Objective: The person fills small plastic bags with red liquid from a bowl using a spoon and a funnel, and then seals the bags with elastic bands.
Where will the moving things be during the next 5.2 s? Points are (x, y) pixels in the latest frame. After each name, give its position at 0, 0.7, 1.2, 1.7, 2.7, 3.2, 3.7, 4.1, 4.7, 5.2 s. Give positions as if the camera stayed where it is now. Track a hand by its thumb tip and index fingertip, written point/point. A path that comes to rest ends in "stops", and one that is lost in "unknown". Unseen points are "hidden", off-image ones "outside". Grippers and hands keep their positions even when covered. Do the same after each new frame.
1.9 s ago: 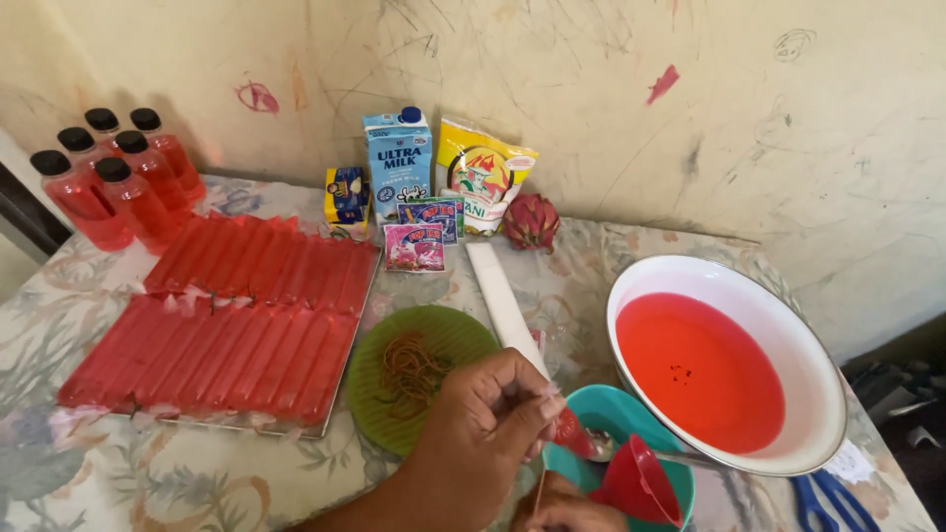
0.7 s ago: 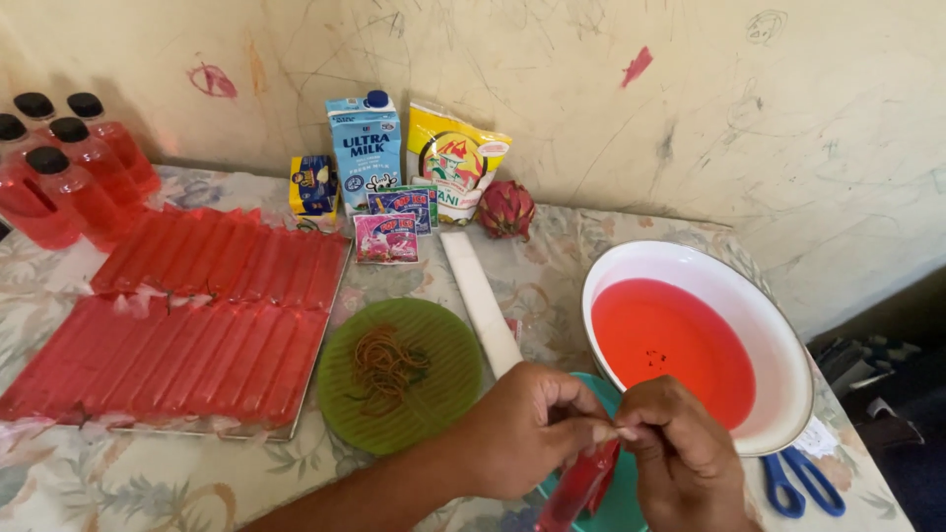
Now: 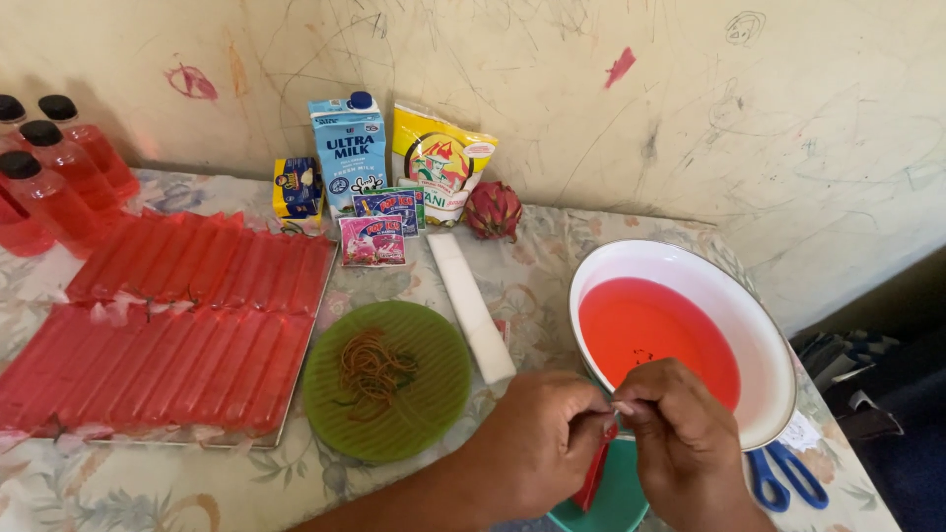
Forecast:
plastic bag filled with red liquid: (594, 470) (601, 450) (591, 461) (588, 480) (586, 465) (583, 462) (586, 457) (582, 442) stops
left hand: (605, 418)/(583, 441) (583, 430)/(588, 442) (590, 433)/(579, 459) (608, 442)/(599, 461) (584, 432)/(575, 445) (585, 433)/(584, 439) (593, 435)/(591, 443) (573, 440)/(575, 459) (572, 439)/(568, 447) (579, 425)/(577, 433)
right hand: (631, 396)/(624, 403) (633, 431)/(609, 426) (631, 433)/(615, 433) (626, 486)/(584, 443) (593, 426)/(598, 431) (595, 447)/(595, 435) (615, 421)/(613, 426) (627, 395)/(628, 402) (633, 376)/(635, 385) (615, 415)/(610, 424)

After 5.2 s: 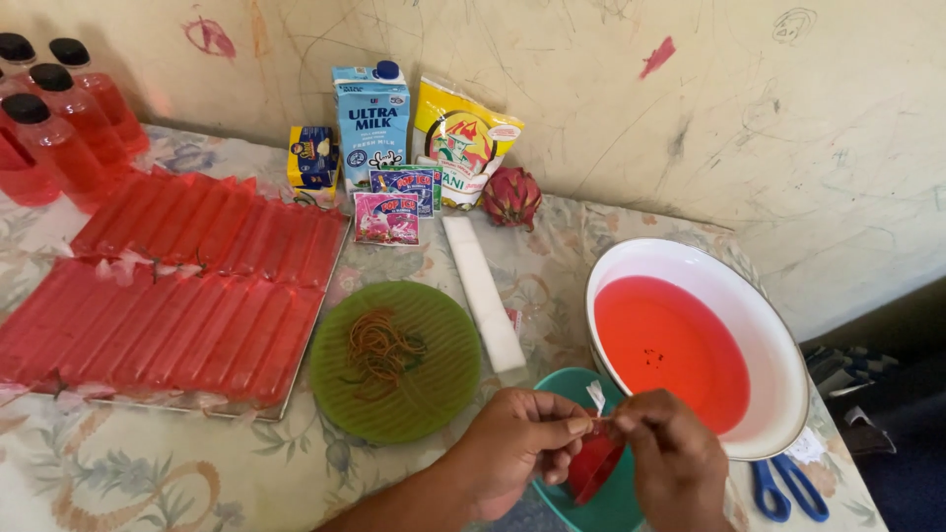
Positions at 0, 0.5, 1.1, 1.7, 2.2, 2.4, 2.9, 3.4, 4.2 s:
plastic bag filled with red liquid: (585, 442) (578, 470) (597, 451) (589, 467) (587, 454) (582, 440) (575, 443) (585, 429) (537, 380)
left hand: (591, 422)/(587, 430) (606, 451)/(609, 456) (584, 428)/(584, 433) (589, 447)/(591, 460) (597, 431)/(593, 438) (583, 428)/(584, 437) (562, 426)/(564, 435) (570, 427)/(571, 433) (542, 363)/(539, 384)
right hand: (626, 415)/(620, 423) (601, 458)/(601, 442) (612, 426)/(609, 420) (603, 420)/(599, 410) (612, 428)/(609, 429) (650, 409)/(650, 410) (668, 387)/(664, 388) (676, 379)/(677, 383) (674, 479)/(667, 443)

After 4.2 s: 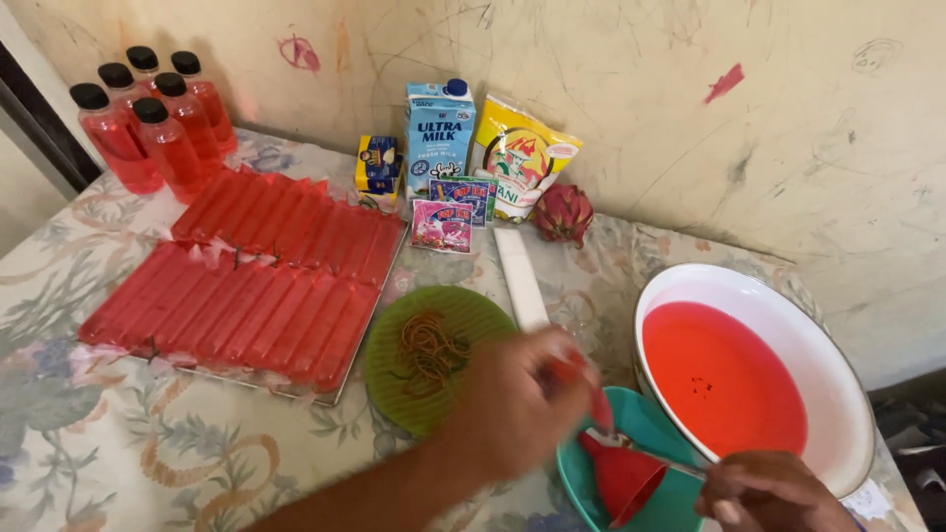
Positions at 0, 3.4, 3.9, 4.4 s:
clear plastic bag: hidden hidden (637, 501) (630, 434)
left hand: (594, 377)/(589, 397) outside/(578, 510) (652, 504)/(651, 497) (638, 429)/(637, 428)

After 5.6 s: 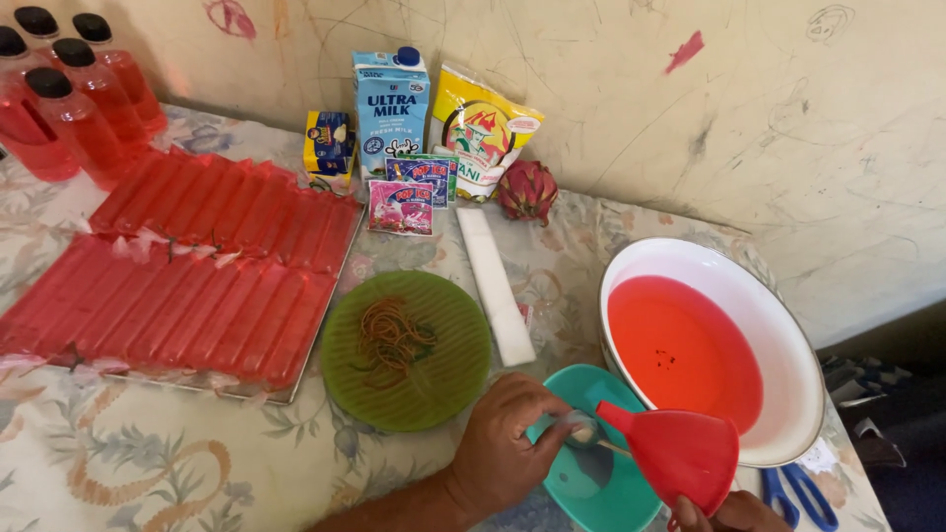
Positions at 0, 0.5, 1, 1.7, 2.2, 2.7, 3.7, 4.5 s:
red funnel: (677, 451) (660, 452) (648, 450) (676, 406) (724, 373) (663, 360) (659, 402) (646, 409)
metal spoon: (618, 449) (618, 449) (618, 449) (618, 449) (618, 449) (655, 469) (643, 455) (709, 472)
clear plastic bag: (568, 434) (565, 435) (564, 437) (590, 453) (600, 454) (570, 456) (572, 445) (574, 459)
left hand: (582, 418)/(567, 409) (578, 417)/(567, 393) (579, 421)/(573, 405) (625, 433)/(626, 436) (639, 399)/(641, 385) (604, 388)/(603, 375) (595, 401)/(600, 391) (617, 432)/(582, 435)
right hand: (673, 515)/(694, 510) (657, 521)/(673, 527) (653, 510)/(672, 521) (694, 454)/(699, 427) (798, 464)/(834, 431) (694, 505)/(703, 493) (665, 454)/(635, 483) (689, 456)/(672, 437)

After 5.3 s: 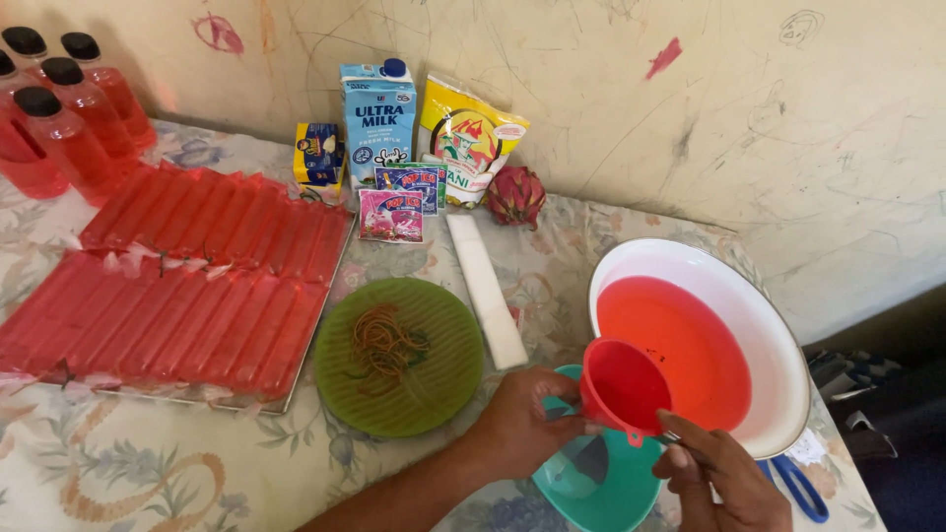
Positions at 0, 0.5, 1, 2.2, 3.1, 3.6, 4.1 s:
red funnel: (622, 389) (618, 384) stops
metal spoon: (683, 448) (761, 426) (762, 427) (763, 427) (762, 423) (769, 414) (776, 411)
left hand: (609, 423)/(613, 407) (594, 412)/(586, 392) (594, 412)/(589, 402) (595, 411)/(587, 412) (593, 407)/(589, 401) (592, 409)/(586, 402) (589, 410)/(582, 408)
right hand: (675, 445)/(664, 417) (824, 440)/(808, 432) (828, 453)/(809, 442) (827, 451)/(808, 441) (826, 437)/(806, 430) (836, 440)/(817, 431) (850, 428)/(832, 425)

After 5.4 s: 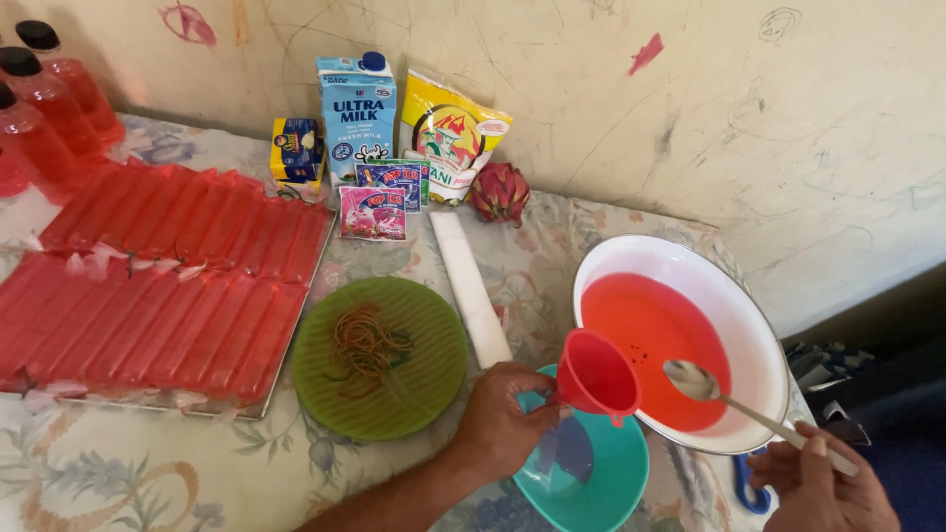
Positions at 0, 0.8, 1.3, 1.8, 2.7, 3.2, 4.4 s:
metal spoon: (752, 414) (741, 406) (749, 420) (745, 410) (742, 423) (746, 395) (757, 405)
right hand: (817, 428)/(803, 422) (820, 431)/(801, 420) (810, 430)/(795, 427) (808, 436)/(788, 425) (797, 426)/(784, 424) (817, 419)/(797, 411) (822, 429)/(803, 418)

